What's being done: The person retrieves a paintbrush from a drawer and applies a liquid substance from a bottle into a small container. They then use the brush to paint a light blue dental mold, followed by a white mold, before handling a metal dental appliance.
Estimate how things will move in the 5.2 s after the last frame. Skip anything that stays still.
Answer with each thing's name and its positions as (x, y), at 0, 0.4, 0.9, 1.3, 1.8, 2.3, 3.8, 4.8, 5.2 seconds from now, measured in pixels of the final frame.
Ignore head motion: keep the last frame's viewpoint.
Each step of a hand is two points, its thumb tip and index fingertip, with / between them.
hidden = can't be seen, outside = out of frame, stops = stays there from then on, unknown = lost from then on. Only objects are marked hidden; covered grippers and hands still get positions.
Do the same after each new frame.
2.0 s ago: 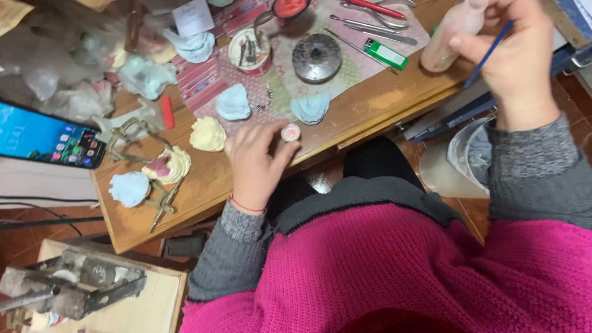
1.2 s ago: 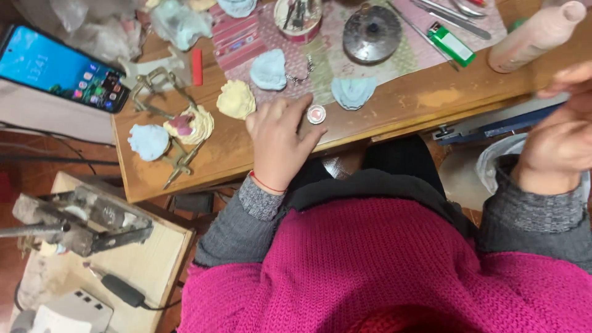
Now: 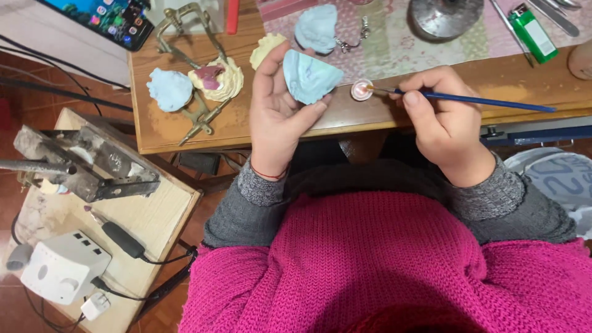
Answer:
blue-handled paintbrush: (458, 98) (440, 101) (470, 77) (454, 97) (450, 113) (468, 94) (452, 63) (455, 90) (458, 72)
light blue dental mold: (310, 77) (318, 78) (325, 76) (334, 81) stops
left hand: (322, 105)/(285, 47) (327, 106)/(293, 48) (332, 105)/(303, 45) (335, 110)/(318, 54) (337, 112)/(323, 59) (337, 113)/(317, 56) (335, 109)/(314, 53) stops
right hand: (413, 91)/(412, 91) (398, 94)/(400, 94) (428, 73)/(429, 73) (406, 89)/(407, 81) (399, 94)/(400, 92) (413, 81)/(414, 83) (389, 75)/(387, 82) (393, 86)/(393, 89) (408, 76)/(401, 78)

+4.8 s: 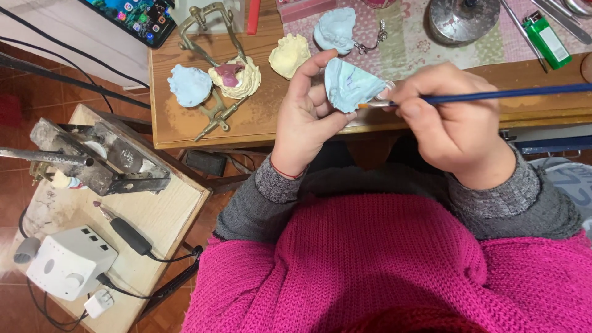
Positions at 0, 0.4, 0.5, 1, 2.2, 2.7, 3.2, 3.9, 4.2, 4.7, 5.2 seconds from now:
blue-handled paintbrush: (474, 96) (477, 79) (474, 74) (462, 153) (487, 108) (456, 59) (472, 58) (446, 99) (451, 102) (473, 117) (475, 115)
left hand: (349, 116)/(331, 55) (350, 117)/(334, 54) (350, 117)/(334, 54) (350, 118)/(339, 64) (349, 121)/(336, 62) (341, 110)/(323, 60) (343, 112)/(327, 61) (345, 113)/(340, 65) (345, 113)/(336, 63) (345, 115)/(328, 57) (347, 119)/(330, 59)
right hand: (411, 91)/(410, 94) (427, 81)/(418, 84) (421, 79)/(414, 82) (393, 124)/(398, 116) (412, 93)/(418, 94) (415, 67)/(414, 73) (423, 65)/(423, 74) (392, 88)/(398, 94) (399, 88)/(403, 92) (409, 94)/(412, 92) (401, 105)/(402, 100)

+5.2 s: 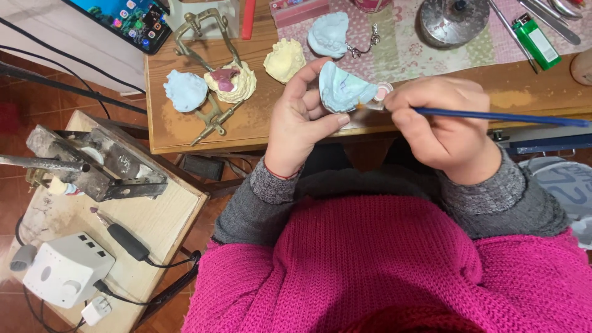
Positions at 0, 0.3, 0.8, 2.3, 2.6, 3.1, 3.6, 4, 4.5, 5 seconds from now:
blue-handled paintbrush: (472, 115) (464, 139) (483, 129) (478, 84) (469, 105) (478, 99) (459, 117) (482, 95) (486, 112) (480, 133)
light blue dental mold: (345, 89) (346, 90) (346, 93) (356, 97) (355, 96) (353, 97) (353, 95) (354, 95) (349, 93) (347, 95)
left hand: (345, 120)/(328, 61) (344, 118)/(330, 64) (344, 121)/(332, 68) (345, 115)/(345, 72) (344, 117)/(342, 71) (345, 119)/(337, 67) (350, 123)/(337, 62) (351, 124)/(338, 63) (348, 123)/(333, 65) (344, 118)/(335, 70)
right hand: (398, 105)/(399, 101) (396, 120)/(401, 112) (413, 111)/(415, 106) (411, 89)/(408, 93) (394, 102)/(396, 103) (401, 94)/(403, 97) (398, 100)/(403, 99) (417, 85)/(419, 91) (421, 100)/(422, 99) (411, 113)/(413, 111)

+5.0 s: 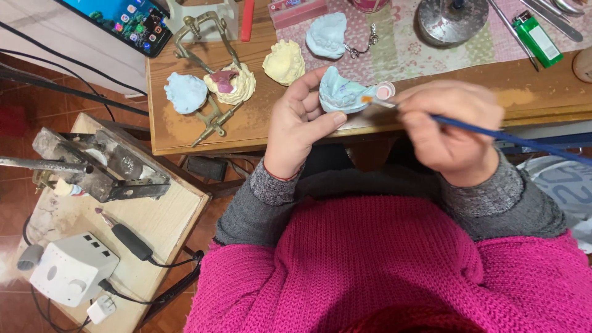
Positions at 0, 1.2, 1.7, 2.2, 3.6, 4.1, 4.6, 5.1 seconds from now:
blue-handled paintbrush: (476, 130) (446, 65) (484, 91) (453, 142) (457, 136) (451, 143) (473, 146) (481, 117)
light blue dental mold: (344, 93) (330, 84) (335, 93) (345, 101) stops
left hand: (341, 116)/(331, 68) (325, 106)/(316, 52) (303, 94)/(341, 70) (312, 101)/(350, 87) (315, 100)/(353, 84) (317, 101)/(351, 82) (323, 103)/(351, 79) (323, 100)/(351, 77)
right hand: (406, 111)/(409, 108) (403, 74)/(410, 81) (436, 83)/(429, 80) (382, 109)/(384, 99) (386, 108)/(390, 103) (386, 114)/(391, 108) (395, 112)/(402, 108) (413, 97)/(415, 92)

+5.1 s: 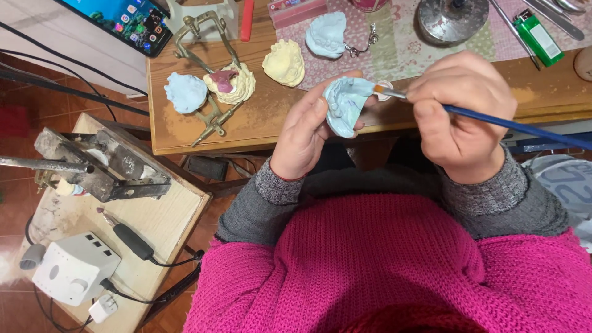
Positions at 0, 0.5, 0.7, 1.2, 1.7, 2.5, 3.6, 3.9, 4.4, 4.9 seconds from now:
blue-handled paintbrush: (481, 117) (459, 69) (447, 67) (492, 76) (466, 97) (464, 128) (485, 112) (482, 65) (441, 62) (481, 100)
light blue dental mold: (346, 104) (334, 95) (333, 96) (339, 108) (345, 116) (345, 116) (346, 118) (339, 109) (339, 107) (345, 110)
left hand: (323, 100)/(351, 78) (311, 93)/(338, 61) (310, 93)/(337, 59) (315, 109)/(348, 77) (324, 119)/(362, 90) (324, 118)/(360, 88) (326, 122)/(363, 92) (318, 113)/(350, 81) (318, 115)/(346, 75) (326, 118)/(355, 78)
right hand: (413, 97)/(415, 92) (413, 73)/(414, 82) (405, 75)/(408, 83) (453, 74)/(439, 79) (411, 99)/(402, 101) (398, 116)/(395, 115) (414, 99)/(416, 99) (425, 70)/(423, 78) (403, 72)/(406, 80) (415, 87)/(417, 88)

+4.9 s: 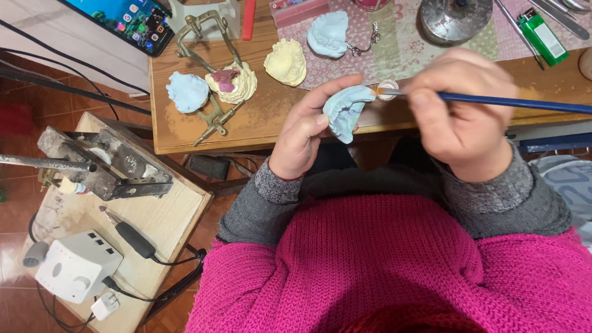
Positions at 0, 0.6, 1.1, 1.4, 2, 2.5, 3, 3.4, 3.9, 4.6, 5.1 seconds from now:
blue-handled paintbrush: (483, 100) (489, 106) (441, 144) (436, 150) (437, 144) (433, 153) (418, 159) (427, 158) (426, 153) (467, 86) (472, 90)
light blue dental mold: (346, 110) (348, 111) (347, 110) (346, 109) (349, 112) (351, 113) (352, 113) (353, 112) (353, 112) (362, 112) (359, 113)
left hand: (326, 119)/(355, 78) (330, 113)/(357, 79) (325, 108)/(356, 77) (324, 105)/(353, 75) (323, 105)/(359, 81) (325, 104)/(363, 85) (328, 103)/(364, 83) (327, 103)/(362, 82) (328, 104)/(363, 81) (343, 137)/(367, 92) (341, 137)/(368, 92)
right hand: (416, 87)/(418, 88) (415, 88)/(419, 96) (388, 117)/(395, 110) (386, 122)/(394, 114) (383, 122)/(387, 113) (375, 127)/(380, 117) (367, 129)/(372, 120) (371, 129)/(374, 118) (372, 128)/(376, 118) (417, 98)/(409, 101) (417, 101)/(412, 103)

